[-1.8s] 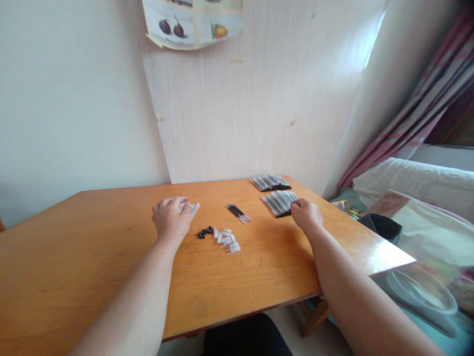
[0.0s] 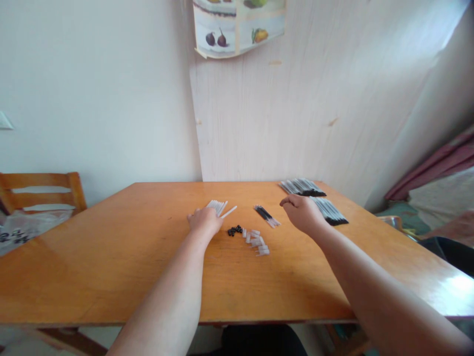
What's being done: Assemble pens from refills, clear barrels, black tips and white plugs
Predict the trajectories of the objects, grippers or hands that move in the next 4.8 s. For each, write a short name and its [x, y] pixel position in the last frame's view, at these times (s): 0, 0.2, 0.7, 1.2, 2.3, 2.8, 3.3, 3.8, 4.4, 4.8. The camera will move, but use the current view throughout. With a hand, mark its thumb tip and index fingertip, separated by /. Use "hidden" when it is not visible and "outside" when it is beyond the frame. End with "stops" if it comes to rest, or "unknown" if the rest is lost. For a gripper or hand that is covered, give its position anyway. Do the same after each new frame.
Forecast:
clear pen barrel: [227, 214] [232, 205] [233, 193] [233, 195] [235, 208] [237, 213] [240, 218] [244, 218] [237, 212] [233, 209]
black ink refill: hidden hidden [268, 214] [270, 213] [262, 207] [261, 210] [259, 214] [256, 218] hidden hidden
left hand: [220, 220]/[216, 221] [223, 215]/[220, 216] [220, 196]/[219, 195] [220, 194]/[216, 192] [241, 212]/[243, 210] [246, 217]/[247, 217] [251, 221]/[253, 222] [254, 222]/[256, 222] [245, 211]/[247, 211] [241, 209]/[243, 209]
right hand: [286, 205]/[281, 206] [282, 204]/[278, 204] [278, 219]/[279, 220] [279, 218]/[280, 221] [280, 205]/[282, 202] [279, 206]/[281, 204] [271, 208]/[273, 211] [261, 219]/[261, 220] [262, 226]/[258, 226] [251, 228]/[246, 226]

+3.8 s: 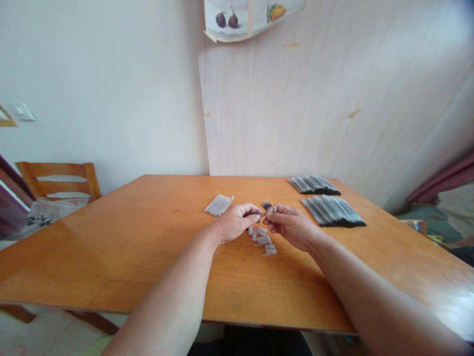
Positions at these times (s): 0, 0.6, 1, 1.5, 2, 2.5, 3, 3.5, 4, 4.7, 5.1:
clear pen barrel: [251, 215] [244, 207] [239, 205] [238, 204] [239, 202] [239, 204] [240, 206] [248, 213] stops
black pen tip: hidden hidden hidden hidden hidden [246, 226] [252, 218] [260, 211] stops
left hand: [261, 219]/[263, 219] [252, 208]/[254, 207] [248, 205]/[249, 205] [247, 205]/[248, 205] [246, 205]/[247, 204] [246, 206]/[248, 205] [248, 208]/[249, 208] [257, 215]/[258, 216] [257, 217]/[259, 217] stops
right hand: [269, 216]/[269, 218] [269, 224]/[265, 224] [257, 225]/[252, 223] [247, 228]/[250, 227] [251, 228]/[249, 227] [249, 229]/[248, 227] [256, 220]/[253, 221] [263, 214]/[261, 211] [263, 216]/[260, 214] stops

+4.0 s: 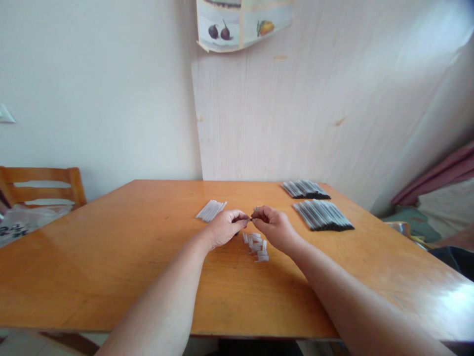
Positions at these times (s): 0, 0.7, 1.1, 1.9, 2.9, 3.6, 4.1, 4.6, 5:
clear pen barrel: [241, 220] [241, 221] [241, 220] [243, 220] [243, 209] stops
black pen tip: [252, 220] [251, 220] [251, 220] [253, 221] [237, 197] [232, 199] [229, 198] stops
left hand: [249, 223]/[251, 223] [250, 223]/[252, 225] [250, 223]/[251, 226] [252, 223]/[253, 225] [239, 202]/[239, 202] [231, 200]/[233, 200] [229, 199]/[230, 197] stops
right hand: [255, 222]/[252, 220] [254, 223]/[252, 221] [254, 223]/[253, 222] [255, 213]/[256, 225] [244, 225]/[250, 228] [249, 219]/[252, 229] [250, 219]/[253, 222] [250, 220]/[253, 222] [253, 215]/[251, 228]

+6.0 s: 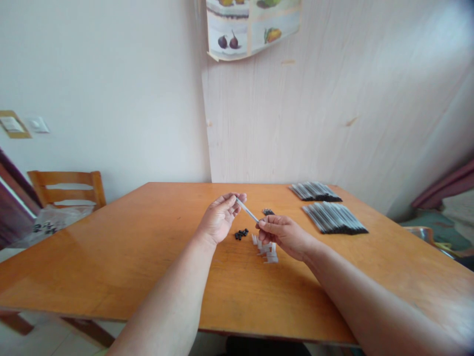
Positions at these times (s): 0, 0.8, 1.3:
left hand: [236, 199]/[235, 197] [246, 203]/[248, 207] [245, 203]/[247, 206]
right hand: [261, 224]/[262, 232] [276, 238]/[270, 237] [282, 247]/[277, 245]

